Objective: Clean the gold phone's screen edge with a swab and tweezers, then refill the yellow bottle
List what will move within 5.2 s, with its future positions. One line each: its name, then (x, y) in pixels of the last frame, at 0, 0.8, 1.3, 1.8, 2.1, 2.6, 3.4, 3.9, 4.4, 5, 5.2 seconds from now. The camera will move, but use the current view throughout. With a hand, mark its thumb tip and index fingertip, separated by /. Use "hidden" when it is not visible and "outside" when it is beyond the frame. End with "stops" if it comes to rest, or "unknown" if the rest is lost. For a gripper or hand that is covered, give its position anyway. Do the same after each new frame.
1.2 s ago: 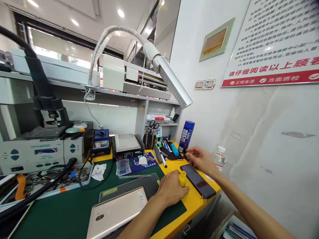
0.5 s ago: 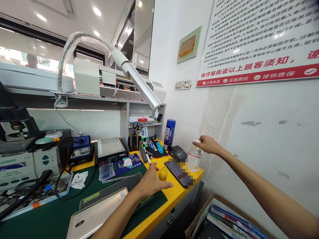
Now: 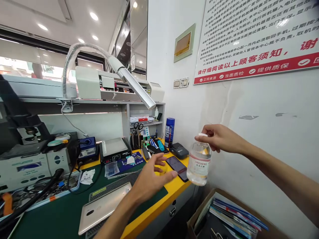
clear plastic bottle with red and white label: (199, 162) (150, 205) (147, 205) (149, 199) (150, 201) (151, 196) (149, 199) (150, 193) (147, 195) (145, 192) (144, 192)
left hand: (175, 171)/(165, 154) (162, 208)/(152, 185) (158, 216)/(151, 190) (160, 201)/(148, 181) (161, 207)/(151, 185) (160, 197)/(146, 179) (159, 206)/(148, 184) (159, 194)/(147, 177) (156, 201)/(147, 179) (156, 196)/(147, 178) (155, 196)/(146, 178)
right hand: (194, 138)/(205, 141) (147, 172)/(162, 180) (142, 185)/(154, 179) (143, 169)/(158, 176) (144, 181)/(156, 176) (145, 167)/(157, 174) (142, 184)/(152, 176) (147, 165)/(159, 171) (141, 178)/(152, 173) (138, 172)/(155, 173) (136, 170)/(153, 169)

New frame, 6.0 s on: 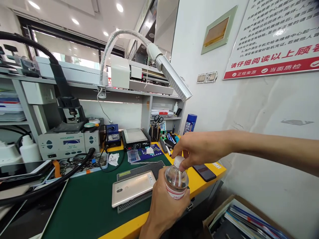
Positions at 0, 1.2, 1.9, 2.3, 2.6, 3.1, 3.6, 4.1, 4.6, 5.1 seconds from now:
clear plastic bottle with red and white label: (176, 183) (176, 181) (171, 159) (169, 156) (167, 156) (165, 158) (164, 161) stops
small yellow bottle: hidden (187, 165) (184, 166) (189, 163) (185, 160) (183, 162) (182, 167) stops
white bottle cap: (179, 161) (186, 137) (191, 167) (202, 163) (198, 160) (196, 163) (195, 168) (194, 169) stops
left hand: (186, 189)/(176, 171) (187, 188)/(175, 169) (180, 167)/(173, 153) (174, 164)/(171, 150) (169, 165)/(169, 149) (164, 167)/(166, 151) (160, 169)/(164, 151) (159, 168)/(164, 150) (157, 168)/(162, 150) (156, 167)/(163, 149)
right hand: (181, 169)/(181, 167) (188, 141)/(180, 137) (184, 169)/(187, 165) (190, 164)/(198, 166) (188, 164)/(196, 164) (185, 167)/(194, 168) (184, 172)/(191, 172) (184, 174)/(191, 173) stops

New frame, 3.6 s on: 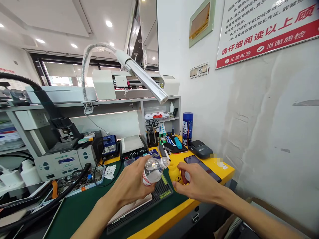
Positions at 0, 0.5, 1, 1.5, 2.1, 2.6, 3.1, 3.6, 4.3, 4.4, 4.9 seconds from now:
left hand: (150, 181)/(154, 160) (149, 180)/(153, 158) (147, 180)/(152, 159) (146, 178)/(152, 157) (145, 177)/(150, 156) (144, 175)/(150, 155) stops

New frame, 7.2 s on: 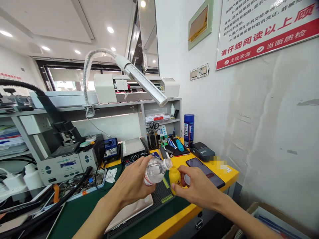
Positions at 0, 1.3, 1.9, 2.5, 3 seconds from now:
clear plastic bottle with red and white label: (155, 171) (160, 168) (161, 172) stops
small yellow bottle: (175, 179) (186, 169) stops
white bottle cap: (187, 179) (201, 170) (185, 159) (163, 145) (163, 154)
left hand: (151, 181)/(156, 159) (170, 170)/(162, 156) (172, 175)/(162, 160) (173, 179)/(163, 163) (173, 180)/(164, 163)
right hand: (174, 184)/(181, 185) (186, 173)/(190, 166) (181, 159)/(183, 164) (160, 147)/(169, 149) (159, 145)/(172, 156)

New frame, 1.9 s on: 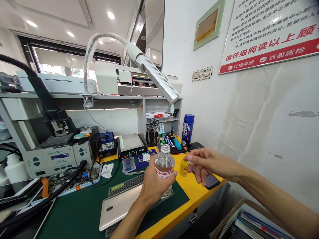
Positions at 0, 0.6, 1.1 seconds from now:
white bottle cap: (188, 158) (171, 142) (168, 151)
right hand: (187, 157)/(187, 162) (168, 144)/(176, 147) (165, 142)/(177, 153)

